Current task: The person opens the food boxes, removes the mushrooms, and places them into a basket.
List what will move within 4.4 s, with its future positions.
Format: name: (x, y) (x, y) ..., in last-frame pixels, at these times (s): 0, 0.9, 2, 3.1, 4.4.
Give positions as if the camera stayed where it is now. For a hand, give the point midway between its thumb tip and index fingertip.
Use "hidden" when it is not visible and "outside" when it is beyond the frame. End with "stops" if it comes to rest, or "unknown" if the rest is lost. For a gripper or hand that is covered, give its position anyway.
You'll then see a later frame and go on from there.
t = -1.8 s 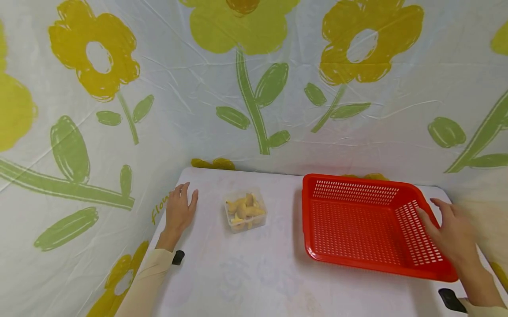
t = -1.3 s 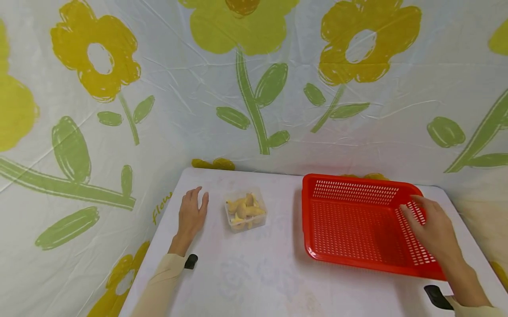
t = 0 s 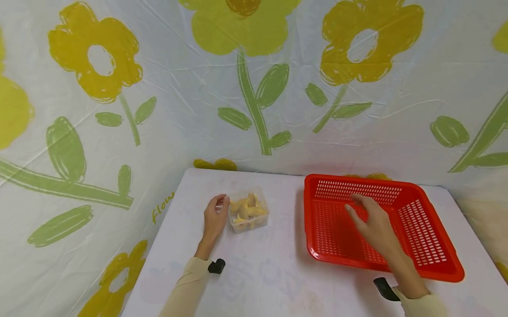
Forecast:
left hand: (235, 197) (238, 201) (247, 219) stops
right hand: (356, 204) (322, 209) (271, 231) (258, 228) (260, 229)

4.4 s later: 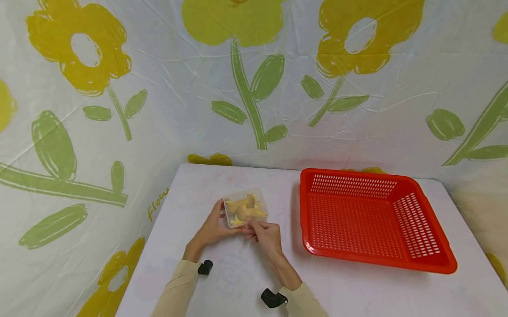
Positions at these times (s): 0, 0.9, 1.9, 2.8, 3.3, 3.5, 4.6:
left hand: (243, 214) (243, 214) (244, 214) (235, 201) stops
right hand: (255, 224) (253, 221) (267, 206) (268, 197) (267, 189) (266, 184) (265, 169)

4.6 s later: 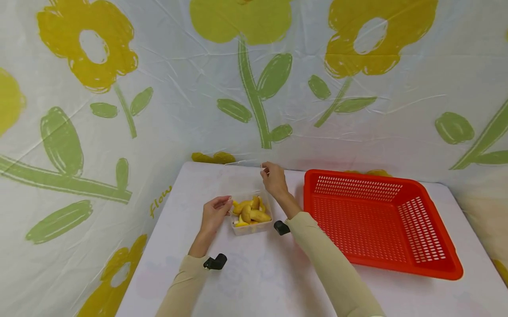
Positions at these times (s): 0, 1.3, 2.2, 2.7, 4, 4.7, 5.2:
tan thick-stemmed mushroom: (250, 215) (250, 215) (247, 211) (257, 203) (327, 197) (322, 211) (322, 212)
right hand: (270, 169) (254, 196) (253, 207) (265, 195) (336, 185) (330, 203) (333, 203)

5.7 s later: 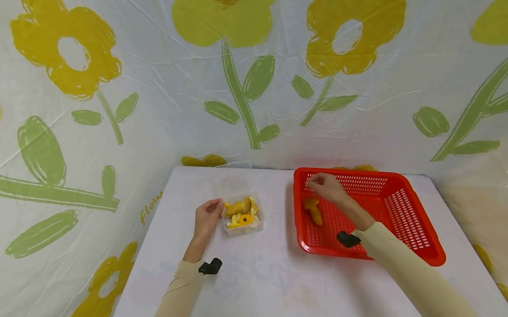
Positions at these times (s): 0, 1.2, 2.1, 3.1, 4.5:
tan thick-stemmed mushroom: (239, 207) (239, 207) (238, 205) (246, 200) (324, 191)
right hand: (315, 184) (254, 198) (252, 207) (261, 205) (340, 198)

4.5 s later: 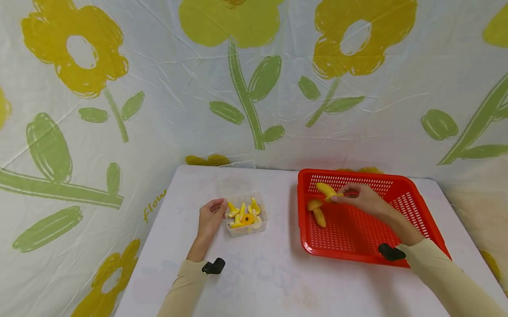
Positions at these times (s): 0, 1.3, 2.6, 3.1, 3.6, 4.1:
tan thick-stemmed mushroom: (329, 192) (329, 210) stops
right hand: (344, 199) (341, 207) (284, 194) (261, 205) (244, 222) (243, 219)

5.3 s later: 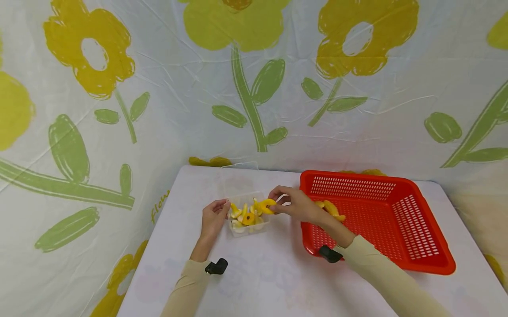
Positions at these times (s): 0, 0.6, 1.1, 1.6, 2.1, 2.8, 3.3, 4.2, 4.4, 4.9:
yellow chanterelle mushroom: (268, 206) (305, 210) (325, 223) (327, 241) (322, 246) (334, 244) stops
right hand: (278, 206) (317, 211) (336, 223) (336, 240) (331, 247) (318, 219) (296, 209) (256, 213) (253, 217) (254, 221)

